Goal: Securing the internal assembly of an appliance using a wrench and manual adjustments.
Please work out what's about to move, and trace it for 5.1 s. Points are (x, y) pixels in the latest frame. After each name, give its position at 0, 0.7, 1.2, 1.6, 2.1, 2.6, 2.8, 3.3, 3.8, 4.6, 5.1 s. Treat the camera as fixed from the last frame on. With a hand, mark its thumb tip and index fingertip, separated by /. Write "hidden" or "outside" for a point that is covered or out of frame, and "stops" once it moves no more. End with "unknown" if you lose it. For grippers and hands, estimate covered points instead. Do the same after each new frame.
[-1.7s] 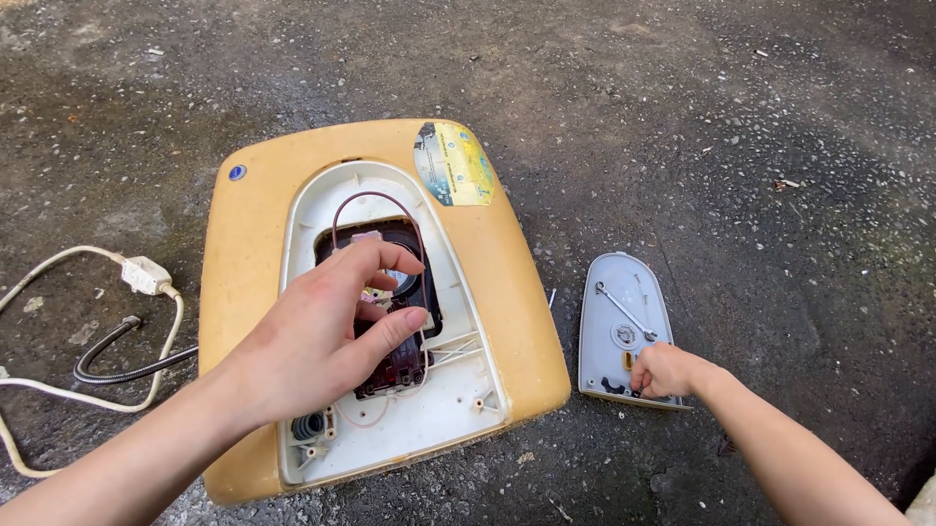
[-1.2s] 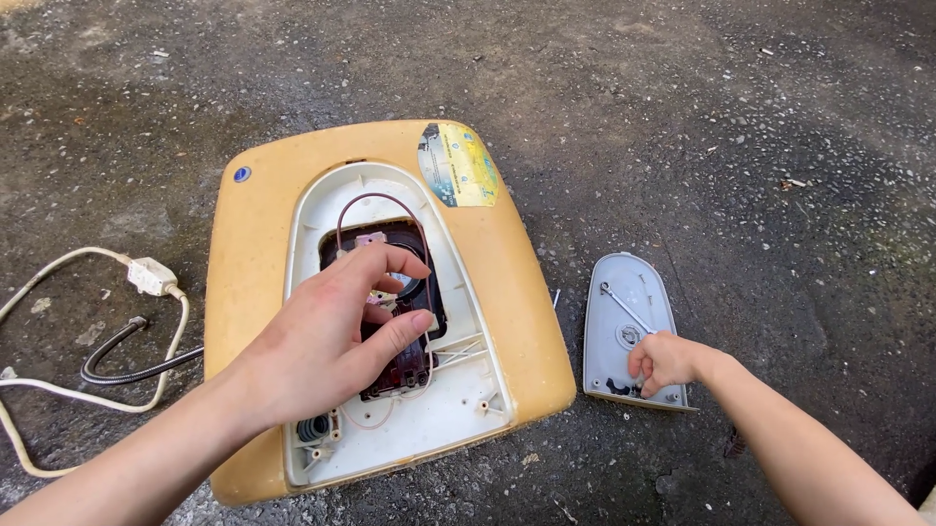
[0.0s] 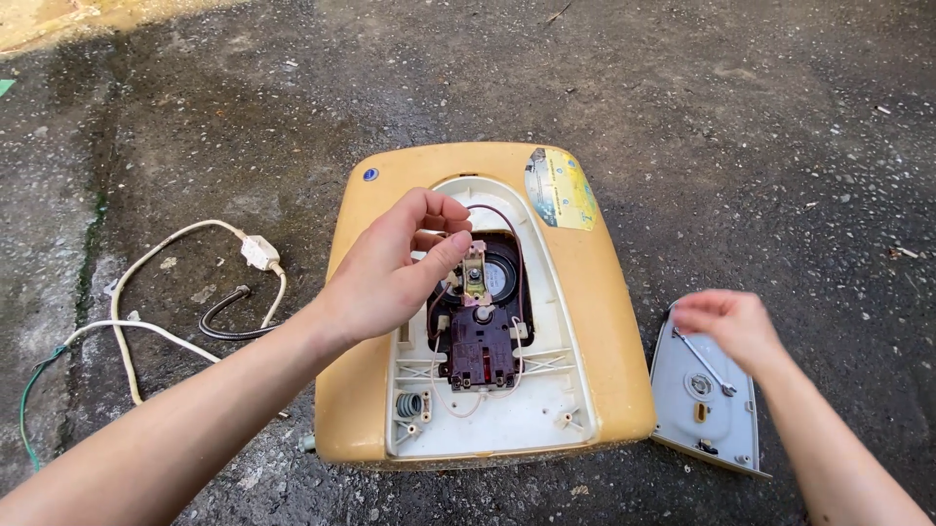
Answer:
black plastic retaining bracket: hidden (484, 259) (486, 276) (487, 298) (487, 306) (484, 305) (482, 302) (479, 299) stops
left hand: (461, 244)/(463, 228) (453, 259)/(467, 251) (462, 281)/(472, 261) (460, 299)/(467, 300) (458, 318)/(465, 317) (449, 277)/(459, 279) (449, 270)/(462, 274) (447, 267)/(464, 273) (439, 242)/(452, 238) (432, 242)/(441, 243) (431, 240)/(438, 242)
right hand: (682, 320)/(680, 307) (496, 266)/(481, 238) (502, 273)/(491, 253) (503, 293)/(484, 291) (516, 304)/(497, 305) (519, 296)/(499, 299) (518, 291)/(494, 297) (518, 295)/(492, 298) (689, 177)/(681, 164) (697, 387)/(695, 379) (713, 341)/(704, 329)

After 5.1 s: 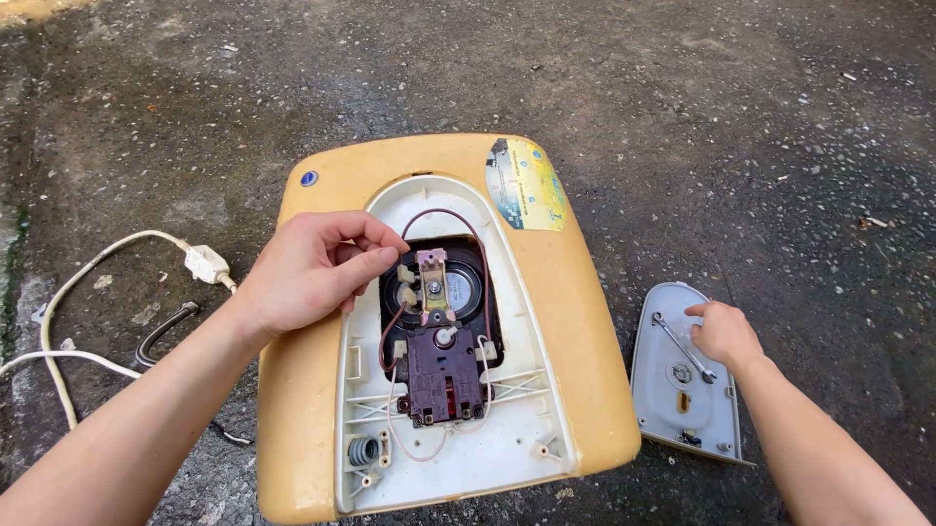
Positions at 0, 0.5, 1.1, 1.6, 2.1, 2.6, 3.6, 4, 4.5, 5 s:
right hand: (698, 329)/(687, 317) (704, 331)/(700, 313) (663, 227)/(666, 209) (452, 302)/(439, 280) (454, 309)/(438, 292) (454, 309)/(435, 292) (660, 338)/(656, 331) (659, 332)/(652, 326) (659, 329)/(656, 317) (669, 327)/(667, 325)

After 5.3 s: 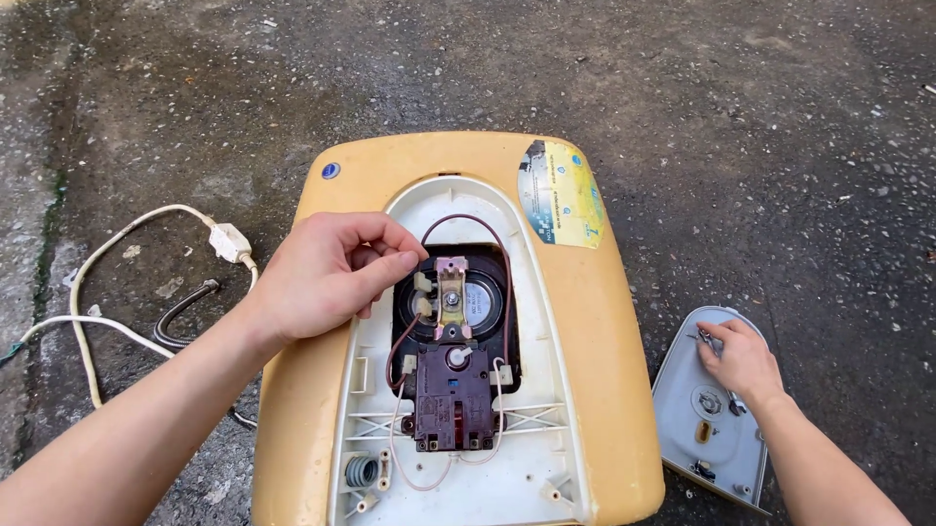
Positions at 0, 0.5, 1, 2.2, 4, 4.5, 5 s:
small black plastic clip: (703, 470) (703, 470) (703, 470) (703, 470) (703, 470) (720, 441) (736, 411)
left hand: (408, 265)/(416, 267) (400, 259)/(416, 260) (388, 264)/(402, 263) (385, 262)/(394, 265) unknown
right hand: (704, 347)/(702, 328) (726, 322)/(730, 323) (723, 401)/(722, 398) (714, 426)/(707, 408) (697, 415)/(697, 411) (687, 436)/(685, 438) (735, 400)/(726, 377)

